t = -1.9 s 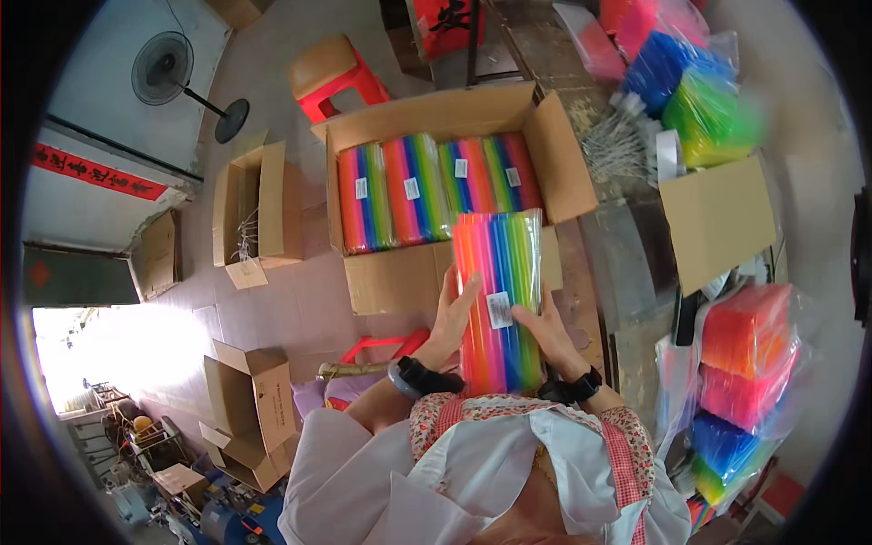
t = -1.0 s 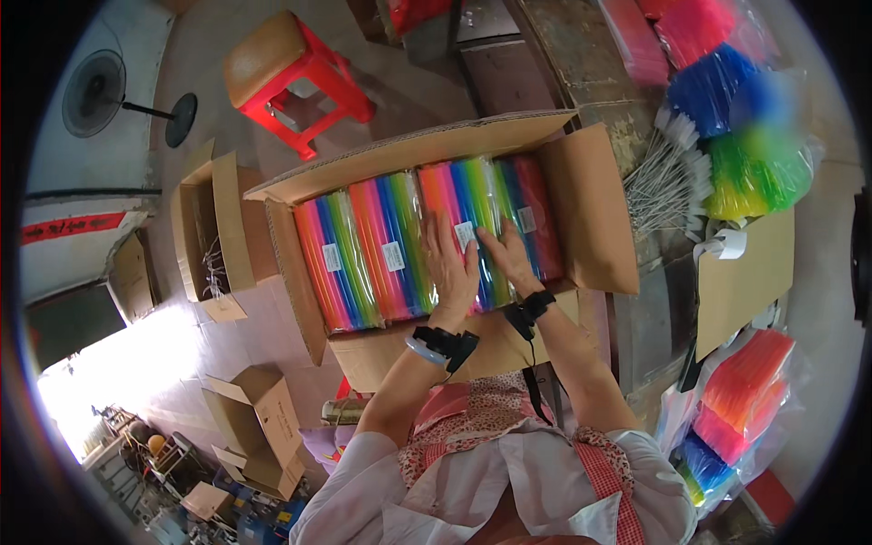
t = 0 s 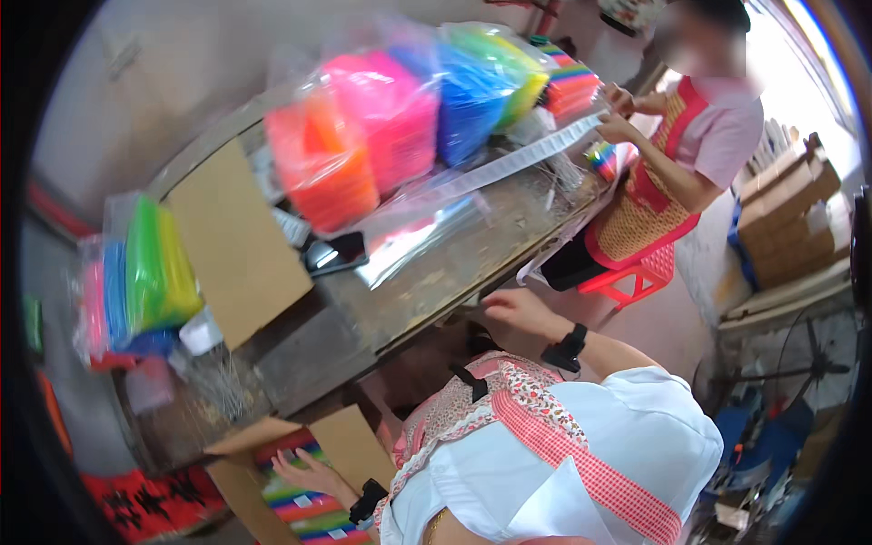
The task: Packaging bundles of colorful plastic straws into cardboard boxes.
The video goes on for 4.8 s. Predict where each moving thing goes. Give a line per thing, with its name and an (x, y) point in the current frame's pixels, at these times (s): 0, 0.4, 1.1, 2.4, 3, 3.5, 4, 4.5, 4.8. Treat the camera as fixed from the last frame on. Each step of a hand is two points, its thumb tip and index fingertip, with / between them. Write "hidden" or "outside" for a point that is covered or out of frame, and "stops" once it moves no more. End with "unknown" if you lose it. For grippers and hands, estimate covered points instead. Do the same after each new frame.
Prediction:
stack of rainbow straw packs: (606, 158) (606, 158) (607, 160) (622, 175) (621, 233) (557, 233) (459, 197) (491, 173) (492, 180)
rainbow straw pack: hidden hidden hidden hidden hidden hidden (600, 157) (594, 170) (613, 173)
left hand: (296, 451)/(277, 453) (407, 320)/(394, 308) (489, 249)/(484, 240) (610, 185)/(604, 190) (571, 234)/(588, 248) (490, 236)/(505, 231) (399, 210)/(432, 202) (423, 190)/(453, 183) (427, 198)/(461, 189)
right hand: (491, 311)/(488, 301) (592, 195)/(589, 189) (595, 177)/(611, 184) (620, 210)/(617, 209) (618, 265)/(622, 236) (572, 250)/(546, 227) (582, 189)/(582, 189) (603, 186)/(612, 186) (614, 192)/(613, 192)

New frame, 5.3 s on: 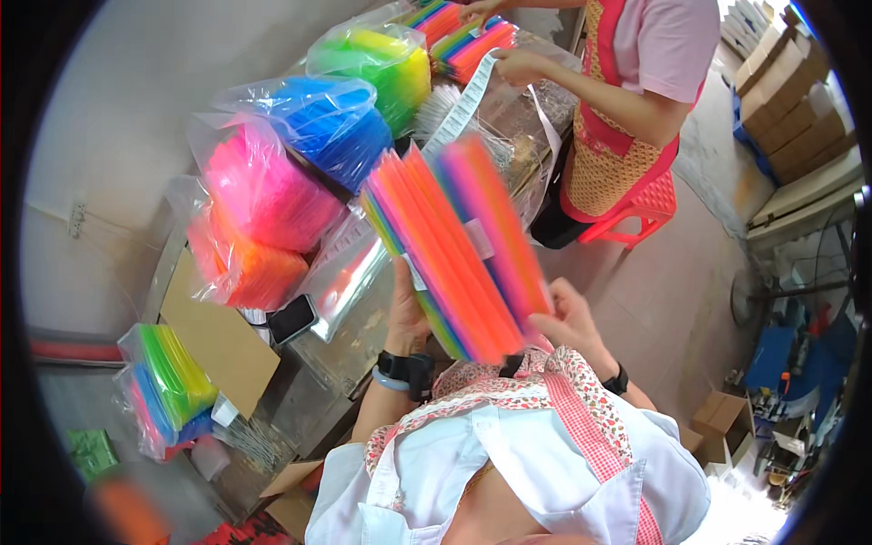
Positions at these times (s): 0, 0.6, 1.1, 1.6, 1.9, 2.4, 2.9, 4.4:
stack of rainbow straw packs: (436, 259) (334, 295) (344, 304) (347, 379) (368, 393) (384, 447) (371, 508) (319, 496)
rainbow straw pack: hidden (543, 118) (543, 111) (544, 153) (544, 284) (378, 420) hidden hidden
left hand: (389, 260)/(431, 243) (326, 283)/(345, 259) (315, 341)/(329, 304) (327, 402)/(333, 371) (344, 412)/(359, 381) (377, 477)/(374, 444) (373, 519)/(371, 508) (323, 497)/(328, 508)
right hand: (539, 309)/(539, 297) (541, 154)/(549, 158) (538, 80)/(530, 76) (563, 126)/(546, 111) (593, 295)/(577, 274) (466, 413)/(444, 398) (388, 488)/(357, 467) (343, 481)/(326, 486)

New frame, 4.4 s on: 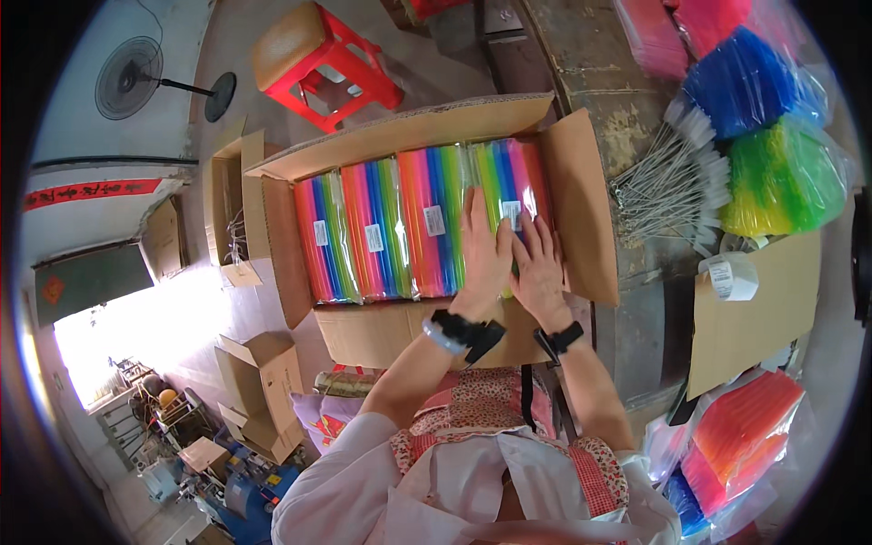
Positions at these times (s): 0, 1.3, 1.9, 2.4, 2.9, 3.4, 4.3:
stack of rainbow straw packs: (508, 207) (496, 206) (528, 223) (511, 217) (519, 214) stops
left hand: (502, 215)/(471, 187) (465, 227)/(451, 188) (489, 317)/(494, 301) (505, 253)/(483, 235) (527, 234)/(496, 231) (540, 233)/(512, 228) (540, 240)/(513, 222)
right hand: (510, 268)/(517, 232) (486, 248)/(497, 215) (703, 356)/(699, 341) (576, 334)/(566, 326) (552, 344)/(545, 336) (549, 347)/(546, 340) (544, 358)/(545, 347)

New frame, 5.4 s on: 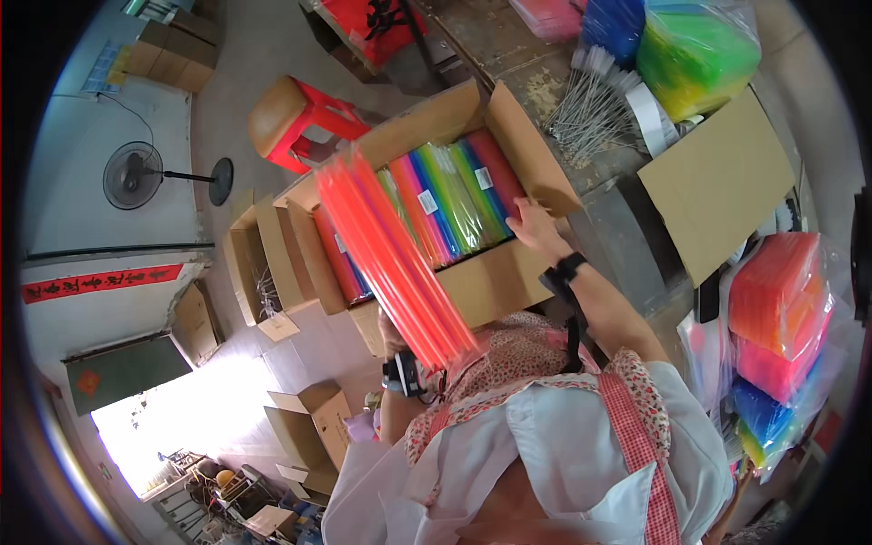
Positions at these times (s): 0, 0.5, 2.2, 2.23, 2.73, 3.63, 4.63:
stack of rainbow straw packs: (394, 262) (380, 284) (492, 280) (499, 266) (489, 185) (495, 179) hidden
flat cardboard sheet: (719, 184) (719, 184) (719, 184) (719, 184) (719, 184) (719, 184) (483, 209)
left hand: (379, 307)/(398, 294) (368, 346)/(386, 325) (467, 273)/(488, 225) (477, 254)/(494, 201) (493, 223)/(475, 218) (541, 239)/(539, 228) (366, 266)/(371, 255)
right hand: (504, 221)/(513, 202) (503, 203)/(516, 191) (512, 300)/(505, 249) (514, 290)/(512, 243) (502, 200)/(513, 188) (651, 274)/(651, 267) (590, 254)/(587, 240)

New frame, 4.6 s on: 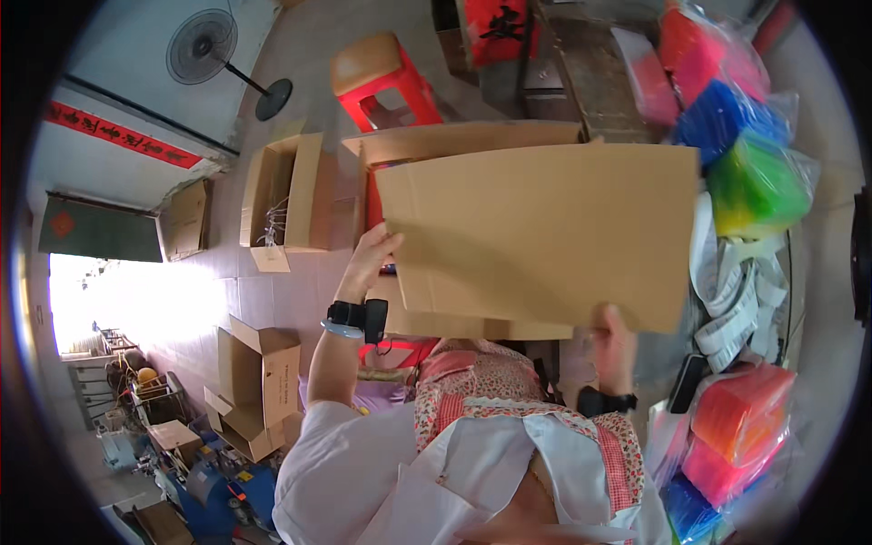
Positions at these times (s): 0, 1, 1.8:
flat cardboard sheet: (538, 234) (473, 203) (487, 201)
left hand: (405, 240)/(412, 232) (433, 238)/(426, 208) (507, 224)/(521, 196)
right hand: (611, 312)/(612, 298) (510, 208)/(522, 183) (605, 214)/(618, 196)

